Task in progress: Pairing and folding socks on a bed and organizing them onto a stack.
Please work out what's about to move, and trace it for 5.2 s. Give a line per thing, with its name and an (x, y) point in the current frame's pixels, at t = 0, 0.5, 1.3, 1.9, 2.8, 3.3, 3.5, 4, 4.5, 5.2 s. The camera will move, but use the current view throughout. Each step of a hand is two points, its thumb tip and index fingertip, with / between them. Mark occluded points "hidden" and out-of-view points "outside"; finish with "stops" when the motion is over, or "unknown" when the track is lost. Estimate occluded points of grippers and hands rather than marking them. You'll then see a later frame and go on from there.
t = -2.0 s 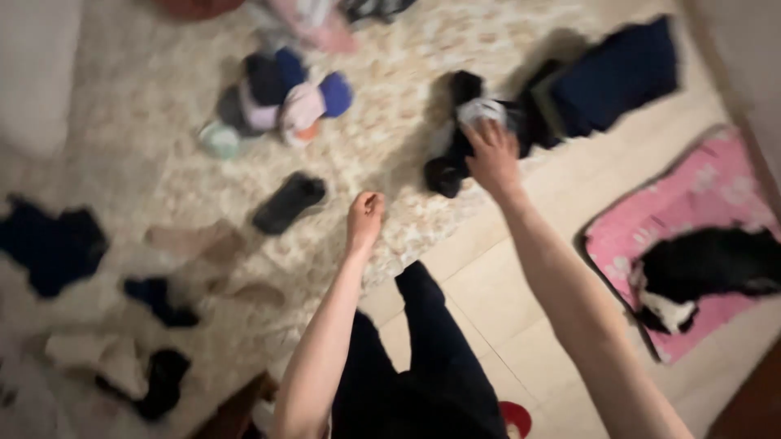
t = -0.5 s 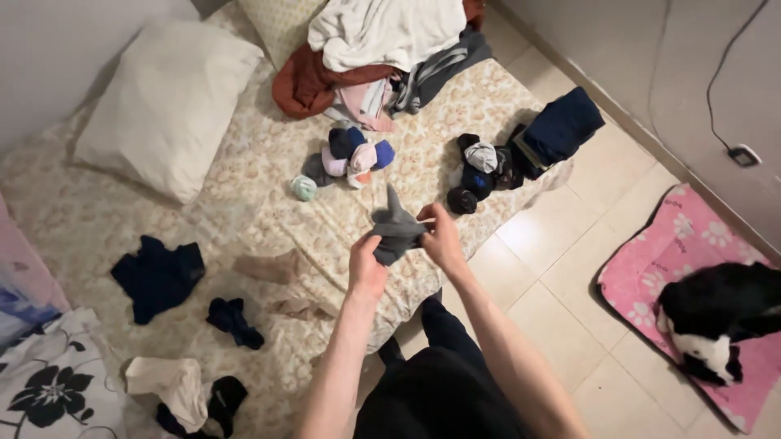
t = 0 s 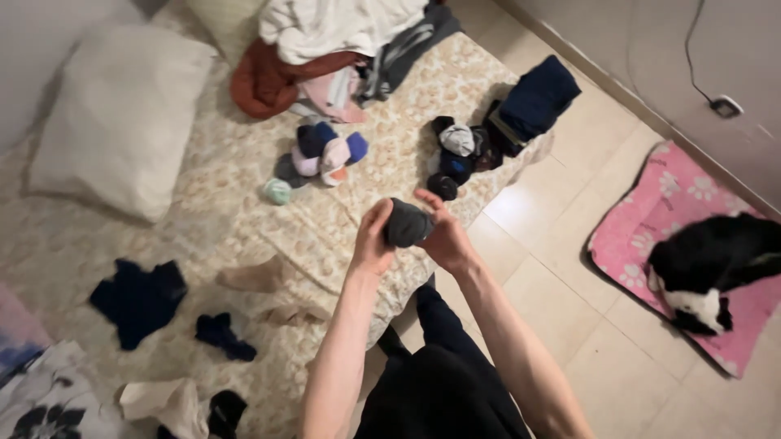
dark gray sock pair: (408, 223) (486, 142) (468, 139) stops
tan sock: (293, 316) (293, 316) (293, 316) (290, 316) (169, 353) (213, 377) (226, 403) (302, 389) (332, 398) (318, 319)
tan sock: (254, 276) (254, 276) (254, 276) (254, 276) (239, 282) (219, 380) (229, 405) (301, 390) (331, 400) (317, 319)
left hand: (387, 203)/(400, 208) (436, 180)/(433, 179) (326, 245)/(326, 246) (282, 373)/(288, 372) (177, 354)/(176, 352) (205, 368)/(215, 367) (225, 383)/(224, 377) (289, 388)/(299, 377) (304, 383)/(315, 380) (322, 333)/(318, 325)
right hand: (429, 218)/(417, 193) (480, 149)/(488, 127) (342, 249)/(335, 246) (313, 326)/(314, 309) (259, 280)/(266, 262) (218, 355)/(211, 339) (222, 407)/(211, 380) (323, 376)/(299, 365) (333, 369)/(330, 373) (339, 337)/(332, 309)

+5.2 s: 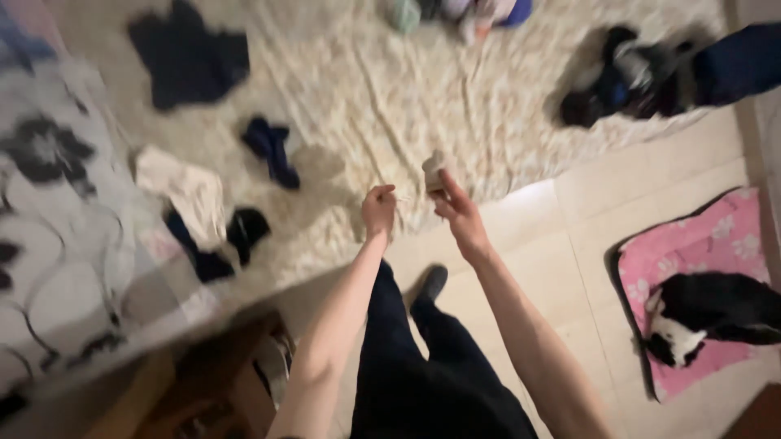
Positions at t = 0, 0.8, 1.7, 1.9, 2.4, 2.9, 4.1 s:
tan sock: (434, 173) (458, 43) (447, 48) stops
tan sock: (434, 173) (458, 44) (447, 48) stops
cream sock: hidden (392, 72) (153, 264) (146, 326) (161, 307) (153, 317) (476, 110)
cream sock: hidden hidden hidden outside outside (34, 283) outside
cream underwear: (183, 193) (183, 193) (183, 193) (209, 201) (183, 120) (191, 117) (191, 117)
left hand: (391, 196)/(389, 187) (403, 76)/(394, 65) (161, 280)/(151, 282) (135, 334)/(115, 330) (152, 323)/(136, 317) (148, 325)/(138, 321) (490, 109)/(476, 121)
right hand: (438, 204)/(443, 172) (457, 97)/(456, 84) (224, 216)/(213, 212) (236, 232)/(239, 230) (203, 141)/(198, 121) (215, 231)/(202, 221) (477, 121)/(473, 119)

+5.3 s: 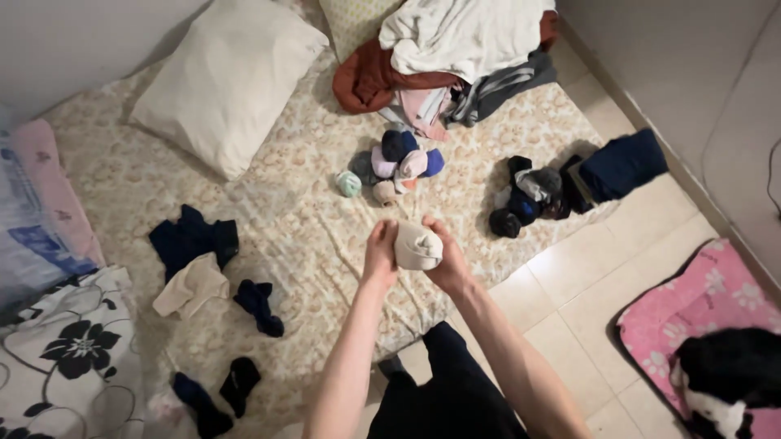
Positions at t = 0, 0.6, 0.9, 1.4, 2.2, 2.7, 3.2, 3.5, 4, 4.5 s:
cream sock: (417, 246) (341, 193) (340, 192) hidden hidden hidden hidden hidden outside outside
cream sock: (417, 246) (345, 154) (345, 153) hidden hidden hidden hidden hidden outside outside
lilac, gray and green rolled socks: (365, 169) (365, 169) (370, 174) (347, 182) (496, 237) outside outside outside outside outside
blue, pink and white rolled socks: (420, 162) (420, 162) (426, 157) (423, 169) (563, 288) outside outside outside outside outside
dark navy rolled socks: (394, 145) (394, 145) (391, 147) (420, 140) (630, 304) outside outside outside outside outside
left hand: (392, 220)/(398, 224) (376, 178)/(340, 180) (392, 180)/(363, 168) (354, 186)/(336, 184) (506, 257)/(507, 235) outside outside outside outside outside
right hand: (422, 232)/(417, 221) (402, 190)/(396, 144) (398, 176)/(383, 149) (417, 157)/(421, 140) (607, 303)/(604, 286) outside outside outside outside outside

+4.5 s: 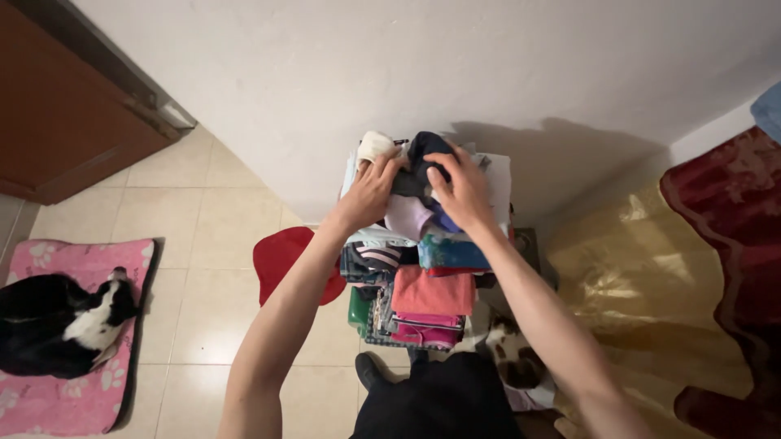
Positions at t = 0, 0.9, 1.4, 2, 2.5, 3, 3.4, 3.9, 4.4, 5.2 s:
cream sock: (376, 148) (369, 144) (361, 155) stops
cream sock: (376, 148) (369, 144) (361, 155) stops
lilac, gray and green rolled socks: (406, 202) (406, 202) (385, 218) stops
blue, pink and white rolled socks: (448, 205) (455, 192) (431, 215) stops
dark navy rolled socks: (430, 155) (448, 132) (407, 159) (326, 317) (358, 305) (346, 302) hidden hidden hidden hidden
left hand: (382, 191)/(404, 160) (402, 160)/(394, 134) (392, 154)/(396, 131) (336, 326)/(324, 304) (359, 318)/(362, 307) (323, 327)/(324, 324) outside outside outside outside
right hand: (429, 171)/(431, 156) (451, 142)/(463, 124) (416, 189)/(426, 149) (350, 346)/(346, 337) (359, 340)/(357, 335) (344, 347)/(340, 340) outside outside outside outside

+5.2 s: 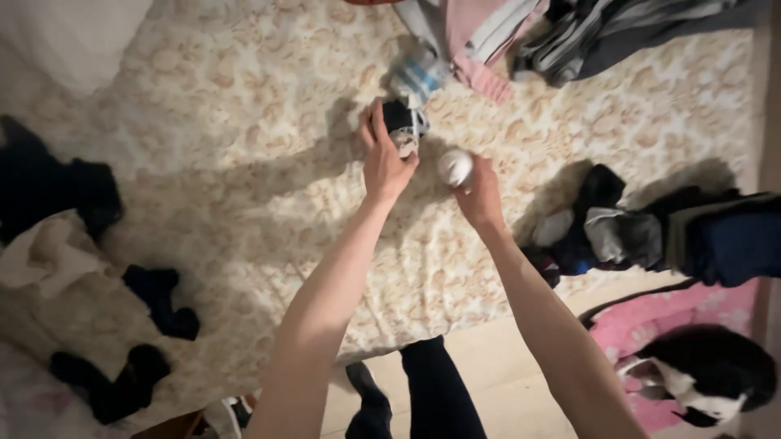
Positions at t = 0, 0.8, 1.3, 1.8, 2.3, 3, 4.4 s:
tan sock: (404, 141) (394, 246) outside outside outside hidden outside
tan sock: (404, 141) (394, 246) outside outside outside hidden outside
black rolled socks with white trim: (400, 118) (375, 199) outside outside outside outside outside
white and orange rolled socks: (455, 168) (502, 200) outside outside outside outside outside
blue striped rolled socks: (419, 77) (538, 180) outside outside outside outside outside
left hand: (413, 150)/(376, 102) (392, 221)/(364, 191) outside outside outside outside outside
right hand: (455, 192)/(459, 153) (487, 223)/(499, 190) outside outside outside outside outside

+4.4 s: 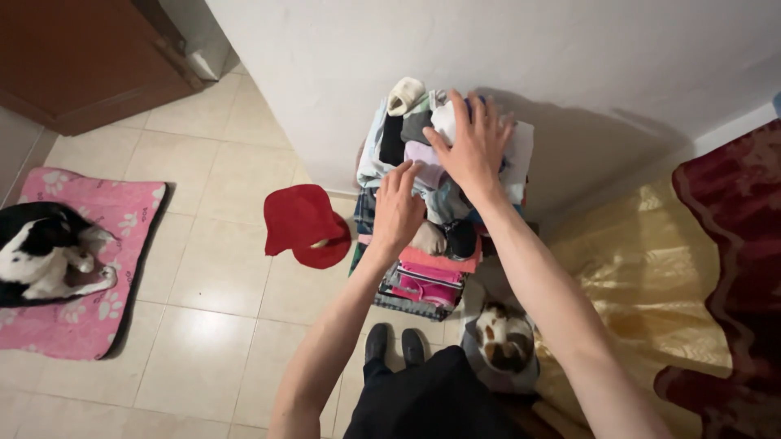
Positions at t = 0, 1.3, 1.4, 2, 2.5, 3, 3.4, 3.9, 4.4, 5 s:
left hand: (413, 197)/(418, 163) outside outside outside outside outside outside outside outside outside
right hand: (430, 129)/(455, 92) outside outside outside outside outside outside outside outside outside

